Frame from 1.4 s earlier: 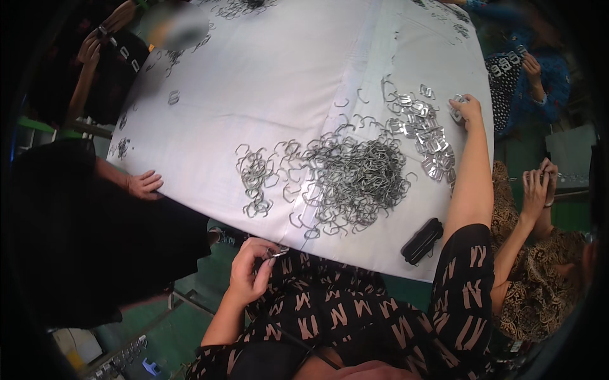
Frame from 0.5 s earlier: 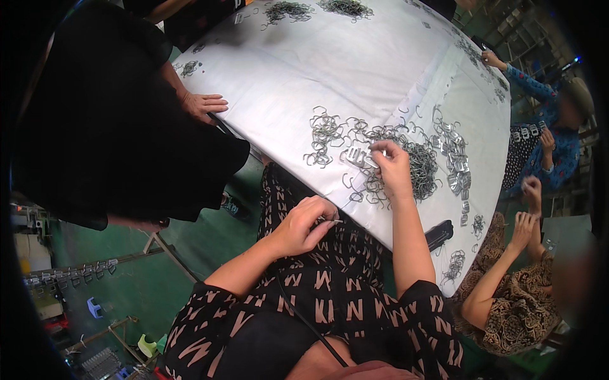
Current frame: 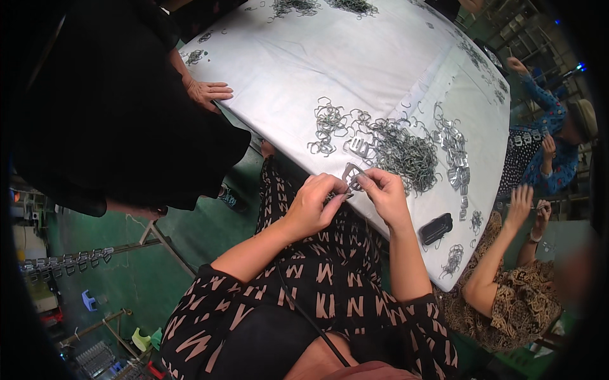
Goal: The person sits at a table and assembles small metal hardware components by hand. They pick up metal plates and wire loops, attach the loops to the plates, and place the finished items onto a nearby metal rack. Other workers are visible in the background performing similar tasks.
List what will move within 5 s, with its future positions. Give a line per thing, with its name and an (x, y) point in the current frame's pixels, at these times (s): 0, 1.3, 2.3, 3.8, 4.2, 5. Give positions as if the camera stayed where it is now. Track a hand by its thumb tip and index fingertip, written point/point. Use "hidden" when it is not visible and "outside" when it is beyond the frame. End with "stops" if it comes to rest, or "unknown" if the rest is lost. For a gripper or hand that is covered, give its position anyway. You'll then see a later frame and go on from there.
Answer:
chain of linked metal buckles: (345, 196) (342, 190) (338, 191) (339, 195) (338, 196) (333, 187)
silver slotted buckle plate: (353, 177) (354, 183) (337, 188) hidden hidden hidden
silver slotted buckle plate: (360, 147) (360, 147) (374, 142) (360, 191) (359, 191) (350, 187)
small wire hook: hidden hidden hidden hidden (355, 116) (347, 171)
left hand: (339, 198)/(342, 191) (350, 168)/(350, 164) (336, 191)/(336, 186) (355, 118)/(350, 119) (351, 115)/(348, 114) (336, 179)/(336, 170)
right hand: (359, 177)/(357, 180) (357, 187)/(362, 186) (369, 148)/(371, 139) (359, 199)/(365, 196) (358, 198)/(362, 196) (351, 185)/(354, 180)

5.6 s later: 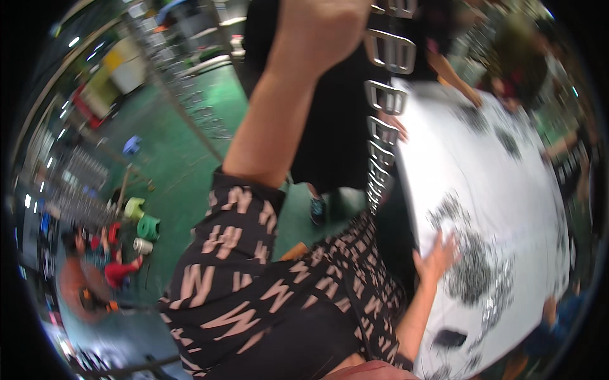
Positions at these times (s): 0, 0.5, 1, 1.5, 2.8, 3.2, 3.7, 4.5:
chain of linked metal buckles: (383, 128) (206, 104) (190, 89) (188, 78) (267, 98) stops
pile of wire hooks: (469, 268) (469, 268) (469, 268) (469, 268) (469, 268) (475, 272) (471, 274) (483, 277)
small heap of silver buckle plates: (497, 296) (497, 296) (497, 296) (497, 296) (497, 296) (497, 296) (497, 296) (498, 311)
left hand: outside outside (104, 14)/(98, 17) (109, 7)/(102, 8) (440, 220)/(449, 190) (482, 253)/(489, 241) (481, 274)/(483, 273) (491, 312)/(494, 302)
right hand: (416, 253)/(441, 229) (420, 254)/(442, 231) (427, 257)/(448, 236) (429, 258)/(450, 238) (433, 281)/(466, 291) (454, 270)/(483, 290) (455, 269)/(481, 287) (455, 274)/(479, 290)

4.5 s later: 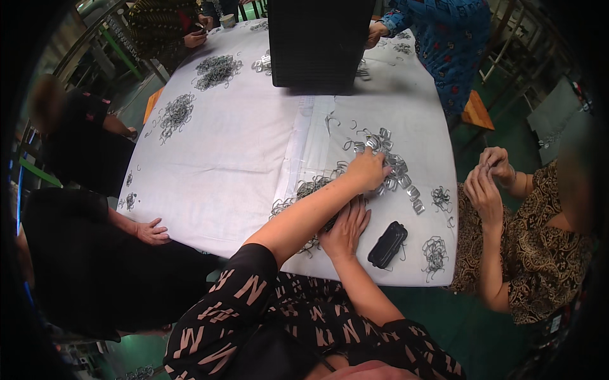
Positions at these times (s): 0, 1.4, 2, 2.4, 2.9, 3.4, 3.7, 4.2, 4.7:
small heap of silver buckle plates: (388, 167) (389, 180) stops
silver slotted buckle plate: hidden hidden (406, 93) (406, 93) (406, 93) (377, 82) (327, 194) (341, 229) (327, 217)
small wire hook: hidden hidden hidden hidden hidden hidden hidden (295, 169) (282, 185)
left hand: (387, 168)/(378, 157) (357, 151)/(360, 143) (343, 158)/(347, 144) (292, 179)/(298, 167) (354, 71)/(360, 80) (389, 83)/(387, 92) (340, 197)/(338, 199) (294, 176)/(295, 172) (285, 192)/(283, 188)
right hand: (314, 221)/(347, 193) (311, 219)/(342, 190) (312, 219)/(343, 191) (314, 214)/(343, 190) (317, 214)/(349, 191) (322, 217)/(349, 196) (340, 217)/(351, 203) (343, 234)/(343, 230) (322, 233)/(330, 210)

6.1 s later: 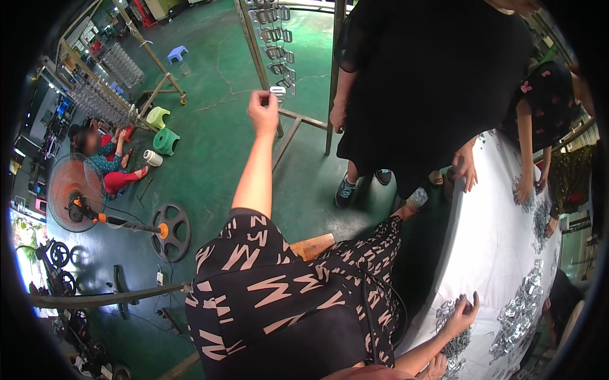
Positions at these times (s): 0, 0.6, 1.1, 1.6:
silver slotted buckle plate: (277, 93) (268, 79) (271, 73) (275, 71)
left hand: (275, 95)/(271, 95) (266, 79)/(262, 80) (269, 74)/(264, 74) (273, 71)/(268, 72)
right hand: (465, 297)/(475, 292) (469, 316)/(477, 313) stops

